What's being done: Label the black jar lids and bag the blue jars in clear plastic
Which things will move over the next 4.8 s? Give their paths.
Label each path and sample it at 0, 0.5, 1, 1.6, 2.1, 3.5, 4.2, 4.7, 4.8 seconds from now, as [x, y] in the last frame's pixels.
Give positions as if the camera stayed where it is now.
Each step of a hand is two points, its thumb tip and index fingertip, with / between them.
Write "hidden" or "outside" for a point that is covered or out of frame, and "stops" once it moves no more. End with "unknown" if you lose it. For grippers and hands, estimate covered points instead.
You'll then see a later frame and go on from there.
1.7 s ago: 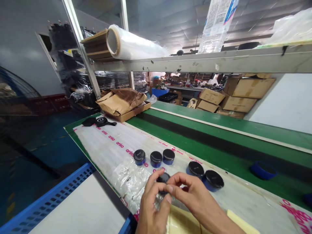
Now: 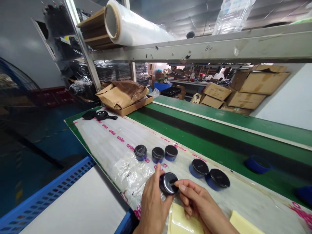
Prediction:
blue jar with black lid: [169, 183] [169, 183] [169, 183] [169, 183] [169, 183] [175, 175] [177, 170] stops
right hand: [180, 182]/[175, 185] [178, 181]/[172, 185] [178, 181]/[173, 185] [176, 183]/[171, 186] [181, 189]/[175, 181] [177, 182]/[173, 162] [175, 176]/[175, 182] [183, 180]/[178, 180] [180, 181]/[176, 183]

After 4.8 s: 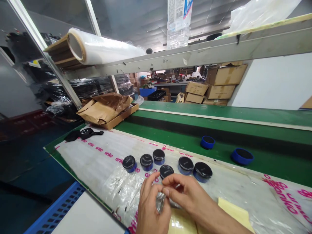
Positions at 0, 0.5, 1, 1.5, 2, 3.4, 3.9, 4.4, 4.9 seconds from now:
blue jar with black lid: [158, 157] [158, 157] [161, 155] [155, 152] [149, 200] [158, 200] stops
left hand: [163, 195]/[168, 190] [168, 195]/[171, 189] [160, 165]/[163, 148] [157, 158]/[160, 143] [153, 206]/[146, 188] [153, 214]/[153, 188] stops
right hand: [164, 186]/[162, 188] [177, 189]/[175, 196] [199, 160]/[195, 166] [200, 161]/[190, 165] [166, 203]/[161, 200] [164, 214]/[159, 205] [165, 213]/[160, 202] stops

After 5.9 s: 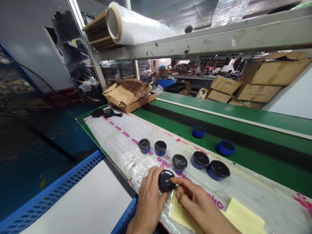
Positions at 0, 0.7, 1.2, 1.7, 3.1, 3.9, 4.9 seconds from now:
blue jar with black lid: [166, 181] [166, 179] [166, 178] [177, 139] [178, 143] stops
blue jar with black lid: [160, 148] [160, 148] [160, 148] hidden [162, 145] [160, 163] [158, 163]
blue jar with dark top: [198, 132] [198, 132] [198, 132] [198, 132] outside outside outside
yellow label sheet: [245, 217] [245, 217] [245, 217] [245, 217] [245, 217] outside outside
left hand: [163, 189]/[165, 170] [162, 189]/[165, 170] [164, 186]/[164, 169] [178, 146]/[178, 135] [164, 148]/[164, 139] [168, 168]/[163, 152] [224, 216]/[216, 214]
right hand: [175, 192]/[169, 184] [180, 198]/[169, 194] [178, 193]/[170, 187] [212, 151]/[207, 144] outside [263, 219]/[253, 205] [232, 206]/[219, 188]

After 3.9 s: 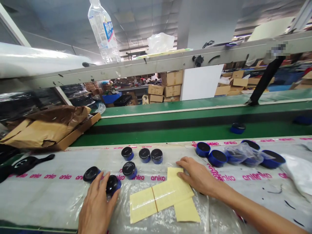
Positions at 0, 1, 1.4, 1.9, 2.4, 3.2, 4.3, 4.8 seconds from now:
yellow label sheet: [182, 195] [151, 212] [152, 214] [154, 218] [155, 218] [156, 219] [160, 208] [158, 201]
left hand: [116, 185]/[110, 173] [146, 192]/[150, 194] [144, 193]/[145, 188] [144, 194]/[146, 209] [146, 196]/[151, 203] [150, 197]/[153, 207] [156, 189]/[152, 209] [157, 177]/[158, 184]
right hand: [182, 172]/[178, 167] [149, 181]/[148, 174] [148, 191]/[148, 182] [148, 200]/[151, 196] [148, 198]/[154, 203] [148, 195]/[148, 199] [155, 185]/[159, 192] [166, 158]/[161, 164]

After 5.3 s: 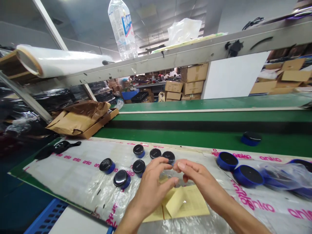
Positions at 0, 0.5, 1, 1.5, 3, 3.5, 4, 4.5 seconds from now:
left hand: [176, 180]/[175, 170] [173, 181]/[177, 188] [167, 183]/[172, 190] [158, 187]/[166, 190] [131, 185]/[110, 171] [126, 182]/[108, 171] [124, 182]/[102, 175] [124, 182]/[102, 175]
right hand: [179, 163]/[176, 173] [173, 167]/[169, 180] [171, 166]/[169, 176] [157, 182]/[160, 191] [123, 174]/[123, 172] [119, 176]/[119, 177] [119, 178]/[117, 182] [117, 180]/[116, 183]

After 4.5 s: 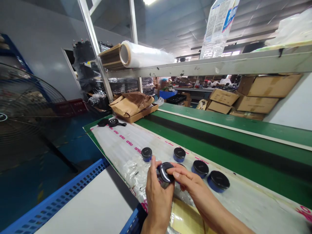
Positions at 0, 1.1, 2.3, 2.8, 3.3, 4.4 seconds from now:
blue jar with black lid: [166, 173] [167, 174] [167, 175] [168, 175] [168, 176] [168, 180]
left hand: [169, 175]/[152, 157] [171, 177]/[153, 158] [171, 178]/[153, 159] [170, 180]/[153, 160] [170, 181]/[154, 161] [174, 183]/[156, 163]
right hand: [173, 171]/[166, 172] [173, 174]/[166, 171] [173, 179]/[166, 172] [176, 183]/[167, 173] [178, 187]/[169, 173] [172, 168]/[172, 177]

